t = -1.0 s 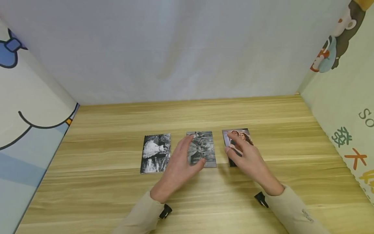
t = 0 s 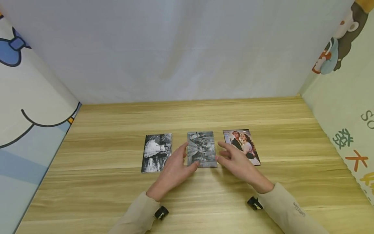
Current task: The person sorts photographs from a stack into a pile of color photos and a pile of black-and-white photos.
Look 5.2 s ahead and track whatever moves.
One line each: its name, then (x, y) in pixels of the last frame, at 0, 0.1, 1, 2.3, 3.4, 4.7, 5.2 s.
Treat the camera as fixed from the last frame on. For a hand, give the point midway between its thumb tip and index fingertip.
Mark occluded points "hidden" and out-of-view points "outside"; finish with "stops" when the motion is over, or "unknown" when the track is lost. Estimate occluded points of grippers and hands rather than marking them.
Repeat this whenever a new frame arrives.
black-and-white photo of a group scene: (202, 150) (201, 150) (204, 150) (203, 147) (182, 147) (160, 148) (156, 149)
left hand: (191, 150) (191, 150) (190, 150) (186, 148) (166, 148) (145, 146) (142, 147)
right hand: (213, 147) (213, 146) (214, 146) (214, 143) (195, 143) (173, 142) (170, 145)

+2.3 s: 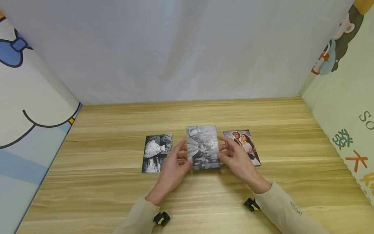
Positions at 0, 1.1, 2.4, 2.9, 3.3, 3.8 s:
black-and-white photo of a group scene: (203, 148) (183, 148) (160, 148) (157, 150) stops
left hand: (187, 148) (166, 148) (145, 147) (142, 147) stops
right hand: (214, 144) (196, 143) (174, 143) (170, 145) (169, 147) (169, 150)

